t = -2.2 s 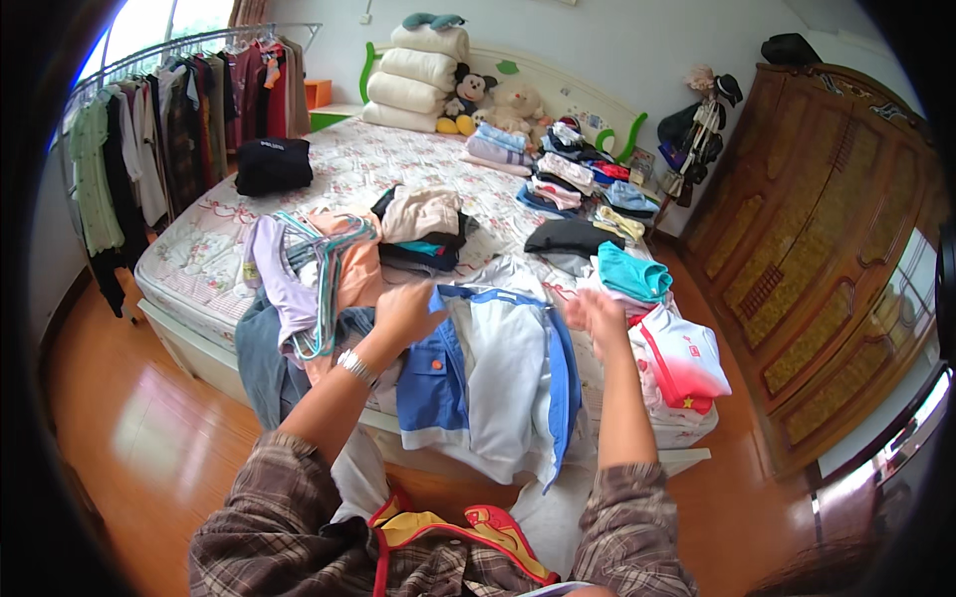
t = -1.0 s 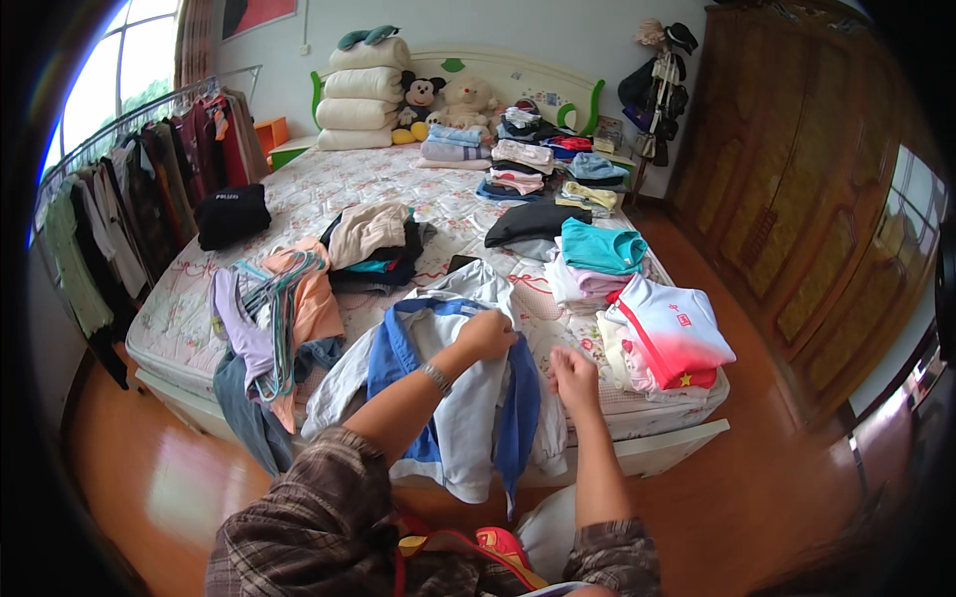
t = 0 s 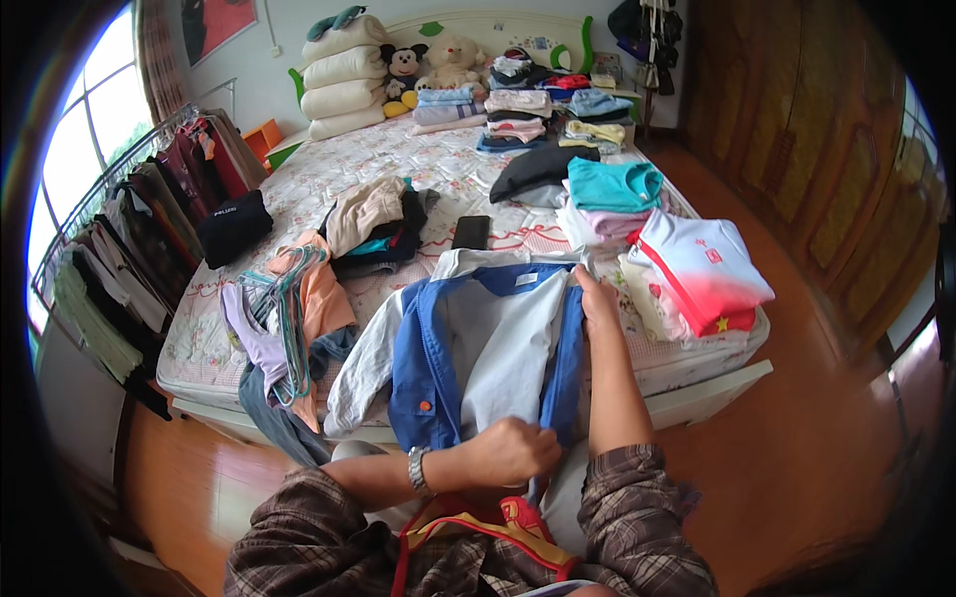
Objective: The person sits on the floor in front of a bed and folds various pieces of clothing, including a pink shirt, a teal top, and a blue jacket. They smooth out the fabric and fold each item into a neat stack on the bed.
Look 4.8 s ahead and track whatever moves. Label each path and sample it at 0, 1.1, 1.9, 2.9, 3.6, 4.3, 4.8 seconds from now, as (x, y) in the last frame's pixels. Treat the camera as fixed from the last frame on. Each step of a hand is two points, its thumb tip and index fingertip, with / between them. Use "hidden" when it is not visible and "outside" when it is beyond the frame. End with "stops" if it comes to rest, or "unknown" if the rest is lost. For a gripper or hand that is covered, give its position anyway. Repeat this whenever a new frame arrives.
blue and grey hooded jacket: (490, 352) (494, 373) (500, 301) (484, 306) (492, 300) (499, 298) (478, 305)
left hand: (540, 459)/(537, 453) (501, 462)/(500, 448) (392, 201)/(394, 207) (438, 356)/(446, 369) (396, 339)/(407, 355) (443, 344)/(459, 361) (514, 384)/(517, 397)
right hand: (581, 262)/(580, 265) (583, 378)/(579, 377) (617, 265)/(618, 242) (524, 424)/(537, 439) (570, 384)/(574, 395) (582, 373)/(572, 393) (537, 386)/(540, 394)

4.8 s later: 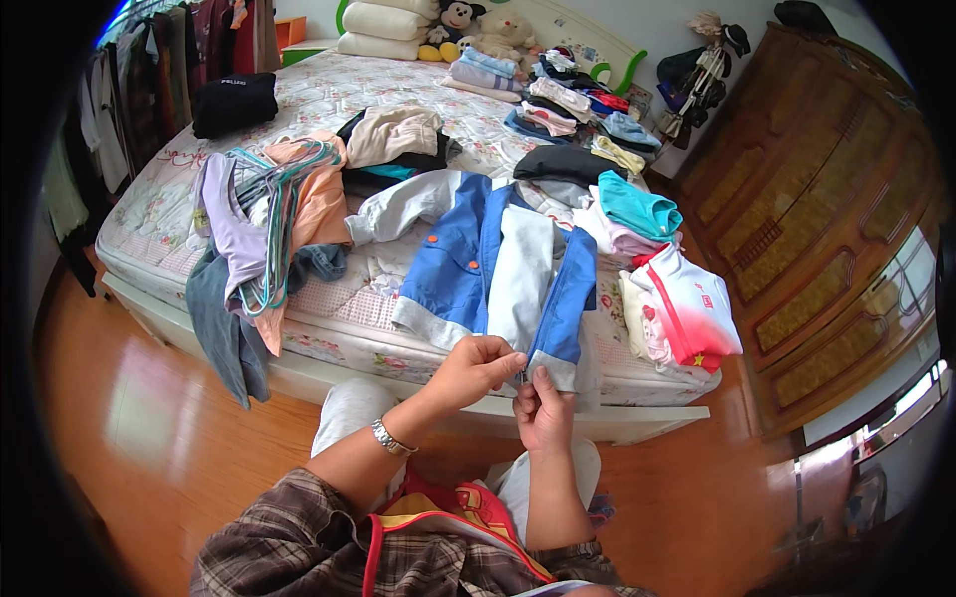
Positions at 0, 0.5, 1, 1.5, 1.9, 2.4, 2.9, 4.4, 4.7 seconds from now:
left hand: (523, 357)/(517, 371) (518, 374)/(504, 388) (515, 363)/(501, 388) (514, 364)/(498, 390) (518, 383)/(505, 395) (498, 368)/(488, 386) (488, 368)/(474, 381) (494, 378)/(488, 395) (469, 359)/(469, 373)
right hand: (540, 366)/(537, 374) (531, 373)/(525, 380) (524, 374)/(519, 379) (528, 372)/(521, 382) (533, 370)/(525, 384) (521, 373)/(516, 384) (515, 375)/(510, 388) (540, 370)/(534, 386) (546, 369)/(535, 387)

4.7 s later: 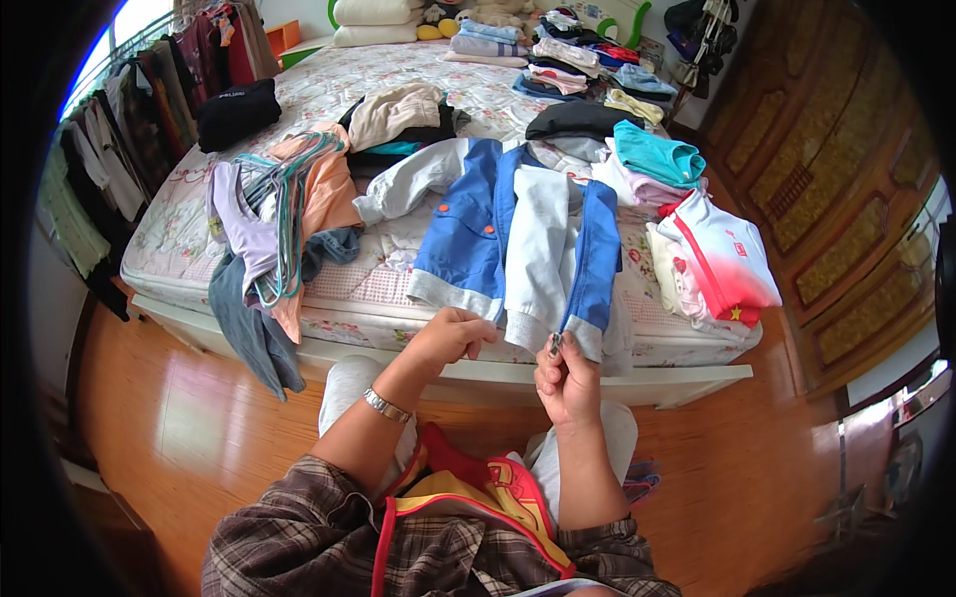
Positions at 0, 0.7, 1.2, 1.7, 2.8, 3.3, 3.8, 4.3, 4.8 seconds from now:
left hand: (492, 328)/(493, 342) (475, 301)/(500, 315) (509, 312)/(510, 336) (521, 325)/(523, 349) (515, 323)/(510, 357) (526, 344)/(508, 369) (519, 325)/(522, 351) (518, 329)/(520, 342) (511, 323)/(508, 345)
right hand: (569, 332)/(560, 352) (535, 339)/(536, 344) (540, 339)/(539, 346) (548, 335)/(543, 347) (542, 335)/(533, 350) (551, 334)/(544, 344) (547, 334)/(540, 350) (537, 335)/(531, 347) (527, 359)/(539, 340)

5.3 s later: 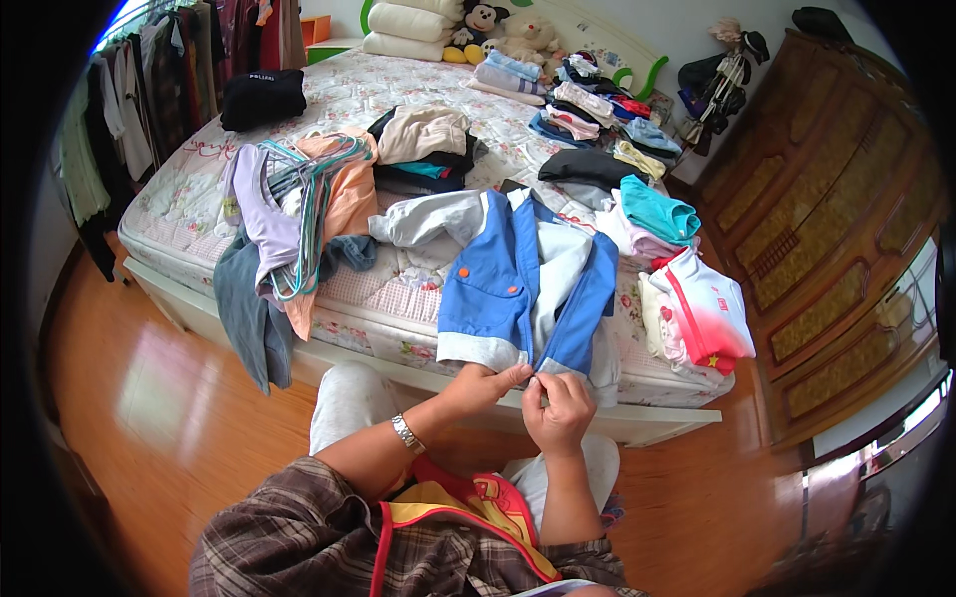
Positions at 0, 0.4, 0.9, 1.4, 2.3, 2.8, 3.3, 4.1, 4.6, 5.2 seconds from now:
blue and grey hooded jacket: (529, 281) (528, 271) (514, 265) (515, 266) (539, 285) (531, 321) (532, 332) (575, 324) (632, 111) (491, 278)
left hand: (524, 368)/(521, 381) (517, 362)/(506, 379) (507, 353)/(501, 366) (503, 359)/(504, 364) (510, 413)/(514, 414) (495, 472)/(497, 467) (464, 472)/(466, 468) (380, 186)/(373, 196) outside (303, 221)/(300, 209)
right hand: (541, 380)/(542, 378) (534, 360)/(535, 361) (519, 354)/(526, 353) (519, 354)/(528, 360) (621, 263)/(621, 269) (584, 284)/(585, 283) (618, 322)/(634, 316) (733, 353)/(731, 346) (820, 216)/(819, 201) (623, 361)/(620, 358)

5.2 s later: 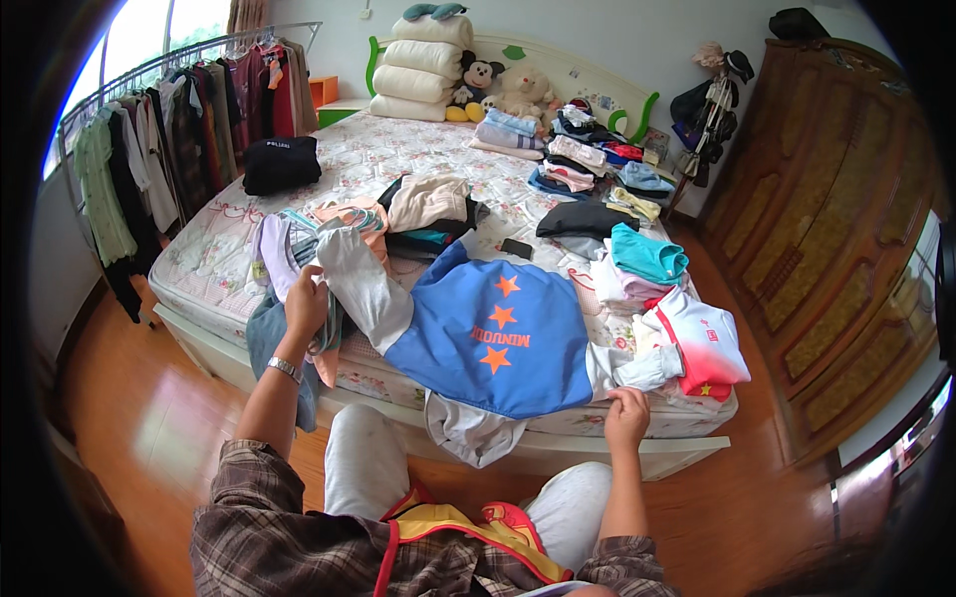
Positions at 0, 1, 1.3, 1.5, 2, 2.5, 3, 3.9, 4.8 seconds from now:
left hand: (323, 285)/(320, 274) (314, 246)/(318, 252) (312, 244)/(316, 255) (310, 244)/(313, 256) (314, 244)/(321, 256) (482, 349)/(491, 331) (483, 390)/(494, 372) (465, 357)/(463, 327) (469, 365)/(466, 337)
right hand: (619, 397)/(615, 395) (696, 377)/(684, 371) (691, 365)/(675, 348) (625, 344)/(614, 329) (450, 376)/(478, 340) (457, 387)/(474, 362) (509, 383)/(512, 358) (543, 359)/(540, 354) (486, 448)/(477, 434)

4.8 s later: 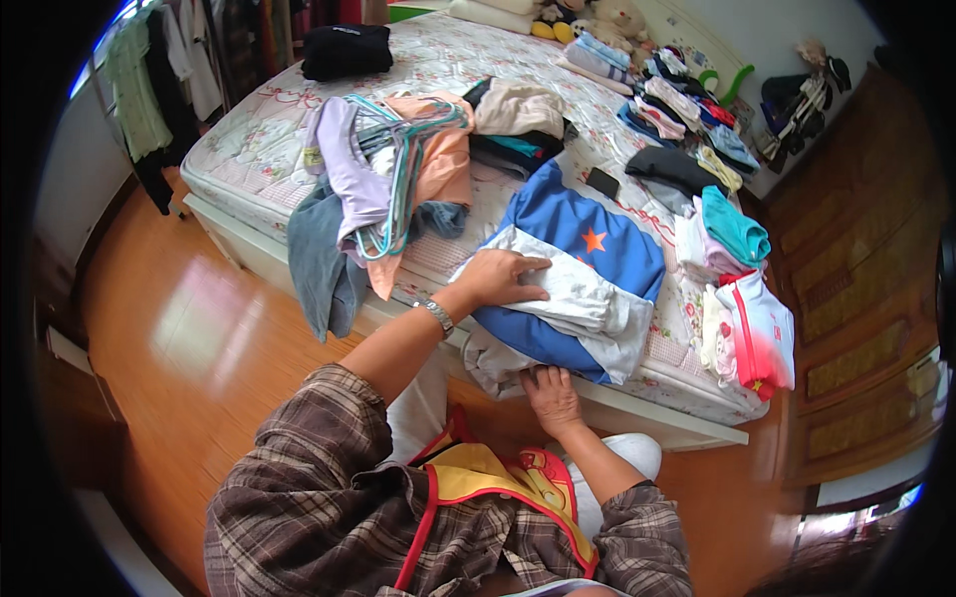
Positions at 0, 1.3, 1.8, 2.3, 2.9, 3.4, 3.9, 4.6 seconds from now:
blue and grey hooded jacket: (568, 276) (574, 268) (582, 268) (586, 264) (584, 266) (577, 260) (588, 252) (591, 260)
left hand: (542, 299)/(544, 266) (497, 287)/(491, 267) (569, 251)/(553, 258) (590, 247)/(561, 261) (589, 275)/(565, 272) (614, 374)/(608, 373) (625, 276)/(628, 252) (620, 257)/(625, 223)
right hand: (533, 388)/(526, 371) (598, 278)/(601, 280) (619, 279)/(618, 269) (587, 260)/(593, 243) (618, 258)/(630, 256) (639, 266)/(652, 255) (631, 306)/(633, 282) (648, 361)/(652, 342)

